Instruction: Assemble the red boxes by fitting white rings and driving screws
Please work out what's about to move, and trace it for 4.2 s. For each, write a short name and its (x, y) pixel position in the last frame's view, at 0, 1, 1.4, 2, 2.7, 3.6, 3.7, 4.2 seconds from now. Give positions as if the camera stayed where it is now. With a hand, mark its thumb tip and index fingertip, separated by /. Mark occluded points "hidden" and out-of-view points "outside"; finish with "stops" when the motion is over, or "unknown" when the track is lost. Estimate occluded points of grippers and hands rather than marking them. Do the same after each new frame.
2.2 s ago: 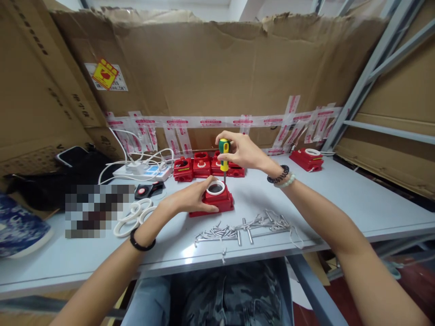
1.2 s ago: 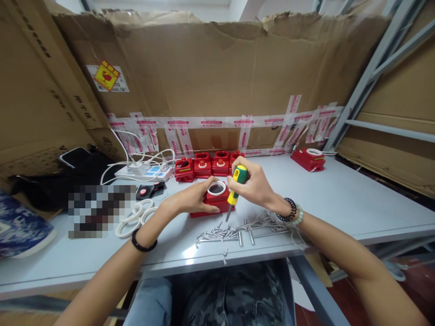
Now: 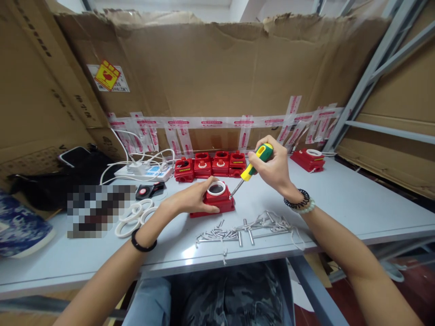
green and yellow screwdriver: (253, 167) (242, 170) (231, 169) (231, 171) (232, 172) (230, 172) stops
right hand: (250, 154)/(259, 154) (235, 158)/(244, 157) (221, 161)/(221, 148) (228, 160)/(223, 147) (222, 163)/(224, 152) (223, 166)/(223, 150) (226, 167)/(217, 150) (224, 168)/(221, 153)

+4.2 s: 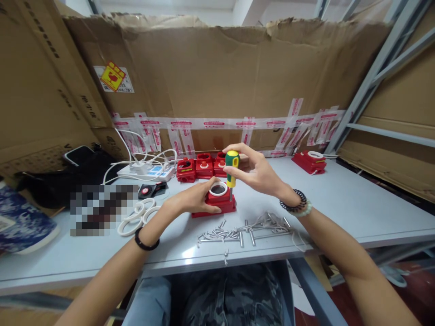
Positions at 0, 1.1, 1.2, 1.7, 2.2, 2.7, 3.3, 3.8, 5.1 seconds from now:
green and yellow screwdriver: (231, 173) (236, 172) (235, 171) (235, 174) (233, 173) (244, 162) (248, 163) (233, 185) (245, 165)
red box with white ring: (217, 201) (217, 201) (217, 201) (217, 201) (217, 201) (217, 201) (209, 196) (208, 194) (212, 202)
left hand: (221, 212)/(222, 185) (221, 212)/(222, 187) (221, 211)/(222, 186) (222, 212)/(222, 186) (222, 212)/(222, 185) (223, 211)/(223, 187) (215, 190)/(218, 174) (214, 186)/(219, 172) (217, 185)/(211, 184)
right hand: (227, 168)/(223, 154) (225, 163)/(231, 156) (225, 162)/(232, 156) (225, 165)/(229, 157) (225, 172)/(227, 158) (237, 159)/(242, 145) (241, 161)/(248, 146) (225, 179)/(232, 169) (241, 155)/(248, 148)

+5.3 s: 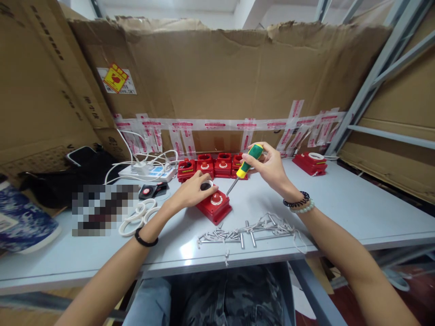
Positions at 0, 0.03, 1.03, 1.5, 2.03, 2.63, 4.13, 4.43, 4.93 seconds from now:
green and yellow screwdriver: (245, 167) (245, 167) (236, 171) (232, 171) stops
right hand: (242, 156)/(250, 149) (242, 156)/(250, 149) (228, 163)/(231, 150) (225, 162)/(225, 145) (229, 164)/(221, 146) (228, 161)/(222, 145) (224, 171)/(224, 149) stops

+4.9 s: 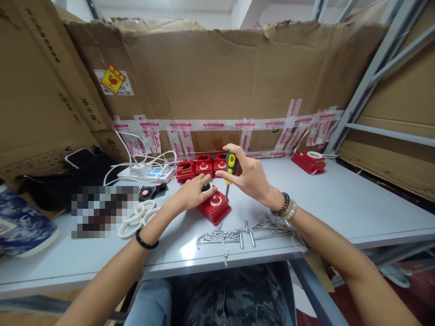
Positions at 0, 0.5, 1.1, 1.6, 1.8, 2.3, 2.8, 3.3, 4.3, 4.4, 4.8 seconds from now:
green and yellow screwdriver: (230, 172) (229, 171) (230, 170) (231, 171) (232, 171) (249, 157) (226, 195) (234, 183) (242, 171) stops
left hand: (218, 187)/(216, 182) (217, 188)/(215, 182) (217, 187)/(215, 182) (218, 187)/(215, 183) (218, 187)/(214, 185) (217, 180)/(210, 184) (217, 195)/(218, 183) (220, 196)/(217, 186) stops
right hand: (221, 172)/(223, 149) (220, 171)/(224, 153) (222, 173)/(223, 142) (223, 172)/(229, 154) (223, 167)/(232, 157) (242, 152)/(253, 144) (216, 191)/(221, 177) (224, 179)/(232, 167) (233, 165)/(243, 154) (233, 165)/(243, 154) (238, 162)/(245, 154)

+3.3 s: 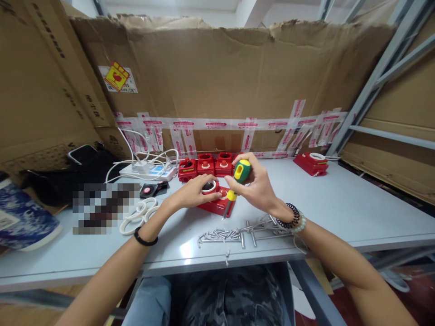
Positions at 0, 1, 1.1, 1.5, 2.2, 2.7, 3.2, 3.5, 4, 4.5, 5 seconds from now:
green and yellow screwdriver: (237, 183) (245, 171) (245, 171) (247, 172) (232, 175) (230, 175) (229, 175) (229, 179) (230, 177) stops
right hand: (227, 179)/(235, 167) (236, 164)/(246, 154) (236, 165)/(246, 154) (241, 162)/(248, 155) (229, 169)/(224, 151) (230, 171)/(221, 146) (231, 174)/(219, 147) (219, 177)/(221, 157) (230, 178)/(220, 153) (231, 173)/(222, 149) (229, 173)/(220, 150)

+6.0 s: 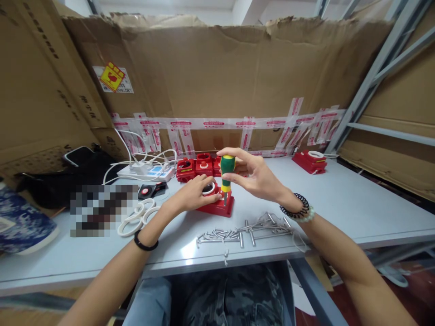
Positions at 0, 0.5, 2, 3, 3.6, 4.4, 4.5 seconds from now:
green and yellow screwdriver: (226, 178) (229, 184) (270, 209) (260, 189) (266, 173) (259, 185) (260, 185)
small bunch of metal screws: hidden hidden (264, 223) (259, 208) (261, 195) (255, 190) (255, 191)
left hand: (222, 196)/(218, 184) (222, 196)/(217, 187) (220, 196)/(214, 185) (222, 199)/(216, 184) (218, 196)/(217, 184) (215, 198)/(219, 190) (209, 197)/(218, 189)
right hand: (227, 175)/(218, 157) (230, 188)/(215, 168) (268, 220)/(266, 219) (256, 194)/(260, 193) (260, 181)/(270, 184) (262, 191)/(263, 190) (262, 191)/(261, 190)

